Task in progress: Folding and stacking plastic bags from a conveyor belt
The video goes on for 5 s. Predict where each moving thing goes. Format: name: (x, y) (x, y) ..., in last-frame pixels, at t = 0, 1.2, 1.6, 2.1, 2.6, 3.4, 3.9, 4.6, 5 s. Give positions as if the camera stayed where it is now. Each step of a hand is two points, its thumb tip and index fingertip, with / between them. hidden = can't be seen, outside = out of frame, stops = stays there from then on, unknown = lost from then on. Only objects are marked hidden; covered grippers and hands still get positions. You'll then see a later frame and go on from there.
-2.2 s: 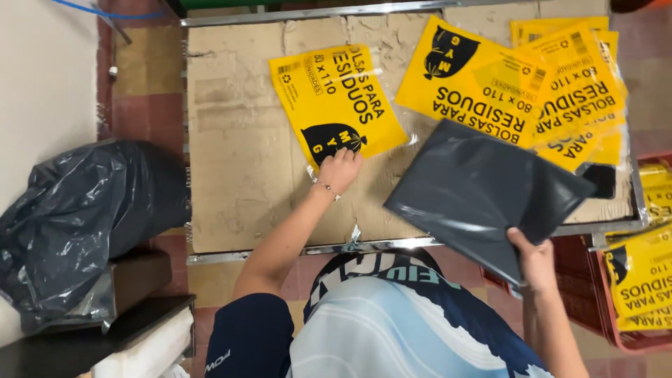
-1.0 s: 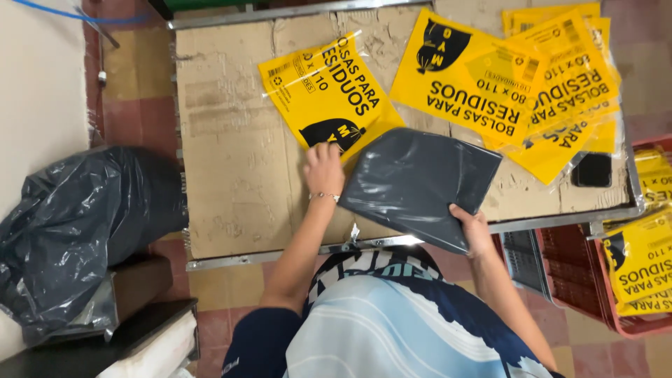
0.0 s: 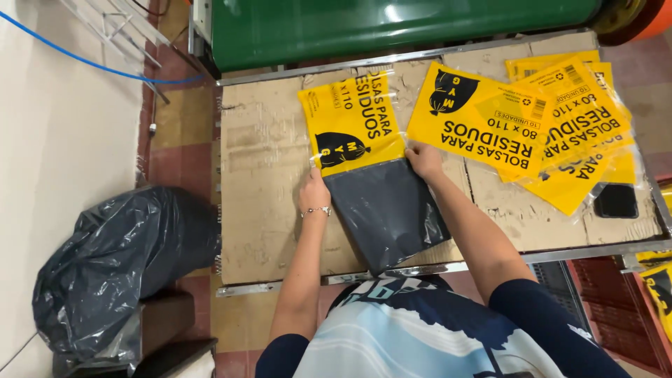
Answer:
yellow printed packaging sleeve: (352, 121) (363, 178) (373, 180) (631, 340) outside outside stops
yellow printed packaging sleeve: (480, 121) (480, 121) (480, 121) (480, 121) (480, 121) (480, 109) (456, 138) (503, 124) (520, 120)
stack of yellow packaging sleeves: (580, 128) (580, 128) (580, 128) (580, 128) (580, 128) (580, 128) (570, 118) (578, 126) (582, 136)
left hand: (317, 181)/(315, 177) (342, 221)/(324, 215) (367, 216)/(353, 211) outside/(669, 319) (669, 282)/(663, 284) (539, 161)/(522, 131) (512, 154)/(503, 152) (500, 101)/(494, 103) (358, 81)/(360, 88)
right hand: (403, 151)/(407, 151) (412, 187)/(424, 178) (438, 205)/(449, 180) outside outside (625, 176)/(637, 166) (550, 172)/(552, 160) (519, 177)/(521, 169) (497, 166)/(515, 149)

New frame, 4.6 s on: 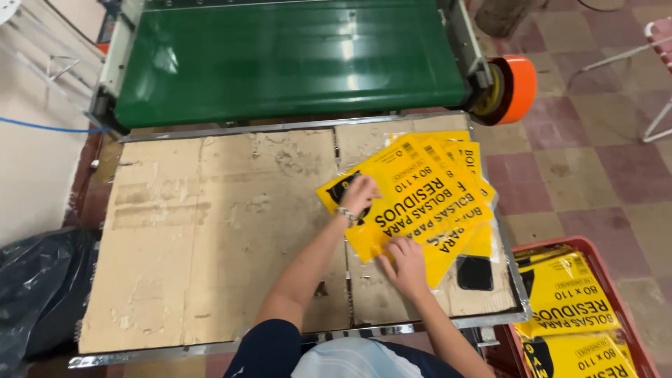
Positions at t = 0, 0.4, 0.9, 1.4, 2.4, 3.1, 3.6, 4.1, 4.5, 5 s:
yellow printed packaging sleeve: (386, 197) (398, 197) (405, 192) stops
stack of yellow packaging sleeves: (446, 205) (427, 209) stops
black plastic bags: hidden hidden (218, 55) (189, 135) (215, 260) (221, 269) (210, 288) outside (140, 302) (242, 203)
left hand: (375, 179)/(374, 179) (254, 151)/(258, 157) (211, 123)/(232, 124) (177, 183)/(198, 180) (172, 298)/(177, 283) (123, 375)/(106, 377) (111, 354)/(116, 360) outside outside (134, 155)/(136, 156)
right hand: (380, 255)/(383, 247) (362, 243)/(379, 227) (309, 286)/(316, 275) (308, 225)/(308, 221) (299, 293)/(320, 265) (341, 354)/(341, 348) (320, 347)/(326, 351) outside (368, 272)/(377, 303) (323, 128)/(324, 129)

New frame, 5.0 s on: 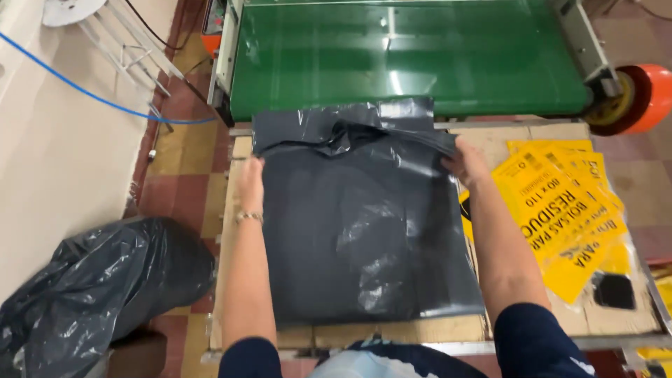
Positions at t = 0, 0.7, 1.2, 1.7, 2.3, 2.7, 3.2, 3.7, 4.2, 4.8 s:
black plastic bags: (362, 215) (358, 214) (356, 216) (361, 230) (365, 235) (363, 239) (360, 253) (355, 270) stops
left hand: (258, 161)/(253, 162) (269, 166)/(257, 167) (289, 157)/(285, 149) (303, 192)/(297, 173) (298, 183)/(291, 161) (271, 181)/(267, 169) (241, 284)/(246, 278) (353, 295)/(354, 270) (364, 271)/(359, 241) (294, 315)/(285, 286)
right hand: (453, 141)/(447, 142) (436, 147)/(440, 143) (414, 131)/(430, 126) (433, 162)/(433, 158) (409, 165)/(403, 159) (418, 169)/(421, 157) (471, 268)/(474, 269) (348, 303)/(354, 267) (352, 260)/(364, 233) (370, 288)/(379, 258)

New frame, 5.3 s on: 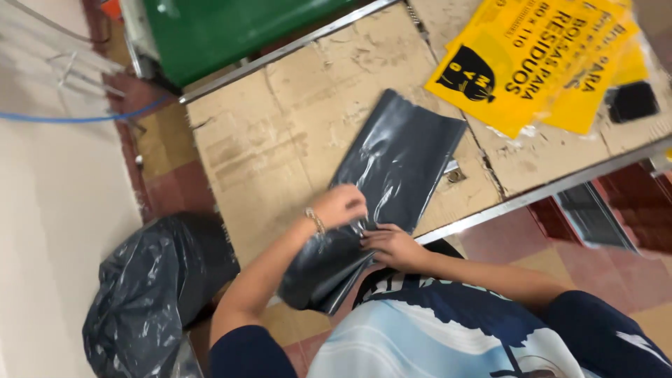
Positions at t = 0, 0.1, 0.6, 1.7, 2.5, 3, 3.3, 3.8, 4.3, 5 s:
yellow printed packaging sleeve: (502, 58) (502, 58) (502, 58) (516, 55) (373, 78) (366, 85) (376, 75) (374, 81) stops
black plastic bags: (376, 200) (383, 199) (411, 163) (537, 189) (439, 148) (500, 173) (473, 191) (473, 195) (484, 195) (458, 177)
left hand: (367, 208)/(360, 207) (351, 174)/(357, 188) (352, 170)/(349, 182) (498, 97)/(495, 99) (375, 131)/(371, 138) (368, 138)/(370, 143) (403, 130)/(397, 131) (406, 129)/(399, 134) (400, 133)/(397, 137) (370, 155)/(366, 140)
right hand: (372, 254)/(362, 244) (391, 237)/(389, 240) (442, 187)/(434, 197) (576, 198)/(584, 208) (469, 146)/(468, 151) (537, 184)/(538, 183) (515, 204)/(515, 203) (509, 203)/(513, 202) (519, 203)/(521, 203) (490, 185)/(490, 187)

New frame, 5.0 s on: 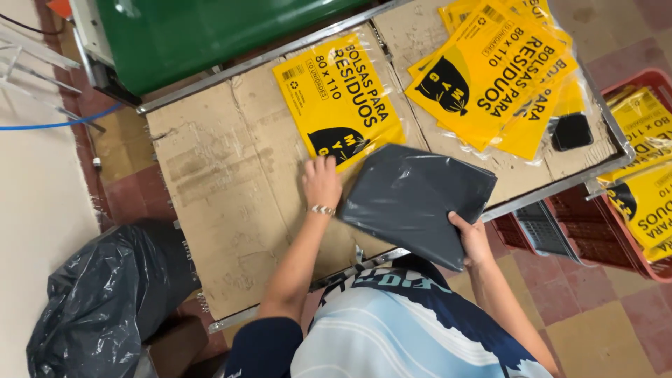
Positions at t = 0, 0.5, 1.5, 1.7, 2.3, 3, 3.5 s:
yellow printed packaging sleeve: (338, 102) (332, 111) (355, 155) (358, 159) (427, 193) outside (644, 212)
black plastic bags: (418, 202) (364, 212) hidden hidden hidden hidden hidden
left hand: (336, 176)/(332, 162) (306, 186)/(304, 175) (323, 226)/(327, 208) (337, 237)/(342, 224) (381, 262)/(387, 266) (472, 228)/(472, 231) (492, 184)/(490, 181)
right hand: (446, 211)/(447, 212) (411, 201)/(408, 209) (422, 192)/(425, 206) (420, 220)/(417, 225) (443, 205)/(425, 192) outside (555, 133)/(594, 109)

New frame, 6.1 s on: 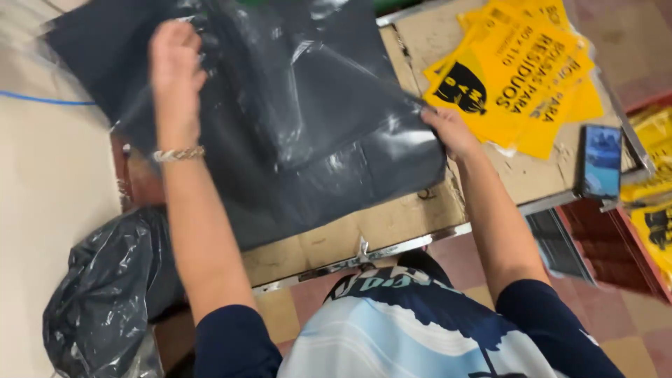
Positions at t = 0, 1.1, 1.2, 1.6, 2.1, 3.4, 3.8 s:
black plastic bags: (273, 110) (304, 152) (301, 152) (305, 147) (307, 149) (311, 161) (279, 137)
left hand: (187, 56)/(172, 34) (237, 240)/(228, 231) (272, 195)/(260, 184) (314, 141)/(302, 116) (312, 113)/(301, 91) (228, 126)/(218, 108) (176, 122)/(171, 119)
right hand: (425, 122)/(424, 119) (430, 179)/(437, 176) (392, 167)/(396, 158) (340, 79)/(341, 56) (358, 47)/(379, 35) (360, 75)/(355, 55) (396, 42)/(395, 44)

